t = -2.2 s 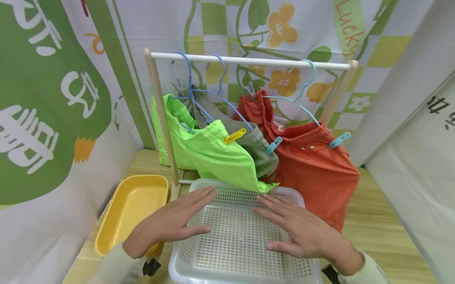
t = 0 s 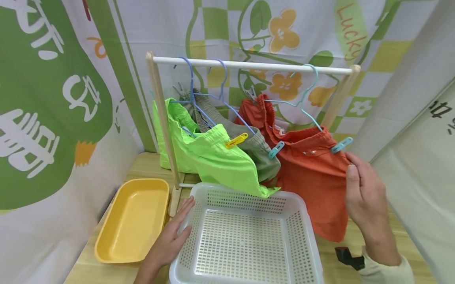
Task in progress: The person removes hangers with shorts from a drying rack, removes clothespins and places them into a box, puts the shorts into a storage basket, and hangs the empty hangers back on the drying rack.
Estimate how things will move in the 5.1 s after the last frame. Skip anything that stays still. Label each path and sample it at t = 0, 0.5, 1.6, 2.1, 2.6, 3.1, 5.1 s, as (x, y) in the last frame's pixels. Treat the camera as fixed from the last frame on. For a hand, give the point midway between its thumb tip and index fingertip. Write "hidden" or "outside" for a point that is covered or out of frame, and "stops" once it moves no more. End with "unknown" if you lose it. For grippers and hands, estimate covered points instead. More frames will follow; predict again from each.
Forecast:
orange-red shorts: (308, 167) (307, 168) (308, 164) (311, 167) (323, 181) (331, 197) hidden
light teal wire hanger: (298, 106) (297, 107) (309, 101) (314, 102) (318, 117) (329, 133) hidden
gray clothespin: (252, 95) (252, 94) (258, 85) (261, 84) (260, 102) (266, 115) hidden
teal clothespin: (341, 145) (340, 145) (356, 144) (363, 147) (372, 162) (384, 178) hidden
right hand: (349, 158) (343, 156) (357, 162) (364, 163) (374, 178) (388, 191) unknown

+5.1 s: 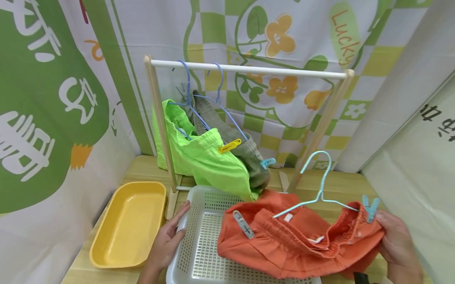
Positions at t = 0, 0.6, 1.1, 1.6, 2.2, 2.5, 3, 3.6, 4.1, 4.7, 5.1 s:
orange-red shorts: hidden (277, 232) (266, 236) (254, 238) (251, 245) (251, 248) (250, 251) (248, 252) stops
light teal wire hanger: hidden (276, 183) (259, 188) (255, 179) (248, 201) (248, 203) (248, 206) stops
gray clothespin: hidden (203, 196) (188, 200) (174, 192) (178, 205) (182, 208) (183, 209) (182, 212) stops
teal clothespin: hidden (336, 198) (324, 199) (324, 196) (308, 214) (304, 217) (302, 223) stops
left hand: (192, 217) (190, 216) (185, 217) (171, 209) (177, 214) (181, 217) (181, 213) (180, 212) (179, 211) stops

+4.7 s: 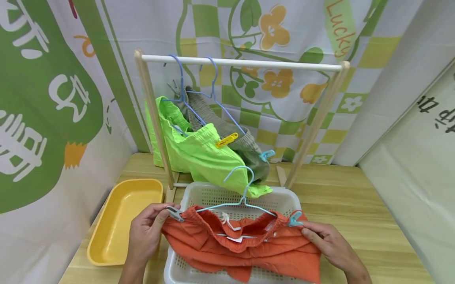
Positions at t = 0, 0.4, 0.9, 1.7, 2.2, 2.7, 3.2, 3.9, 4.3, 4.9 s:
orange-red shorts: (245, 250) (245, 250) (244, 250) (244, 249) (244, 249) (243, 249) (243, 249) (248, 252) (253, 259) (255, 258)
gray clothespin: (174, 214) (173, 214) (167, 210) (147, 210) (146, 219) (147, 222) (143, 246) stops
left hand: (174, 207) (172, 207) (165, 204) (148, 207) (156, 217) (158, 220) (157, 211) (259, 222) (303, 226) (304, 227)

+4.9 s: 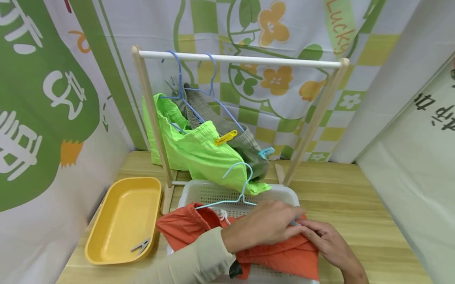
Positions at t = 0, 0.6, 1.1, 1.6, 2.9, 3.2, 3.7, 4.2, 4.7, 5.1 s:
orange-red shorts: (255, 256) (252, 254) (252, 253) (252, 254) (243, 248) stops
teal clothespin: (294, 222) (293, 219) hidden hidden (185, 200) (154, 207) (141, 214) (136, 223) (145, 233) (145, 233)
left hand: (303, 224) (303, 223) (304, 219) (301, 219) (189, 200) (160, 205) (148, 211) (146, 218) (146, 217) (150, 208)

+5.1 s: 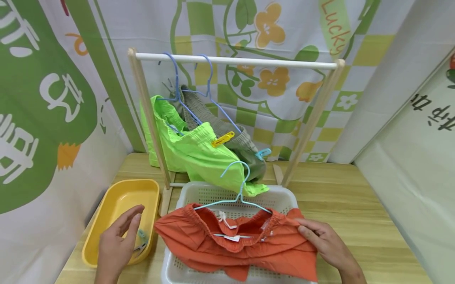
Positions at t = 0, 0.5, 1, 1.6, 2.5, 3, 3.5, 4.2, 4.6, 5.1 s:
orange-red shorts: (241, 248) (242, 249) (243, 250) (250, 247) (253, 246) (252, 247) (251, 246) (250, 243) (249, 240) (247, 237)
light teal wire hanger: (238, 202) (239, 203) (241, 204) (240, 204) (239, 206) (243, 212) (242, 212) (228, 206) (223, 203) (217, 195)
left hand: (147, 210) (179, 215) (191, 216) (204, 214) (213, 212) (215, 214) (213, 214) (199, 210) (193, 210) (185, 206)
right hand: (297, 221) (297, 222) (300, 222) (304, 219) (299, 219) (291, 221) (292, 226) (307, 223) (311, 221) (310, 219)

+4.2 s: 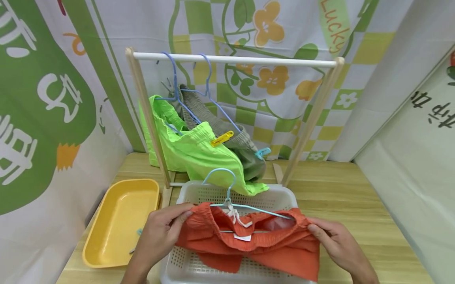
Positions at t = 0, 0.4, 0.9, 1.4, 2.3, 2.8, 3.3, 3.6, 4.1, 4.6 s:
light teal wire hanger: (228, 206) (222, 203) (216, 195) (217, 194) (233, 212) (240, 217) (240, 214) (244, 211) (258, 212) (267, 209)
left hand: (198, 210) (192, 210) (185, 206) (187, 207) (204, 217) (210, 219) (209, 218) (207, 218) (205, 222) (201, 221)
right hand: (307, 222) (311, 220) (310, 218) (302, 222) (299, 223) (302, 227) (303, 228) (309, 225) (326, 224) (334, 221)

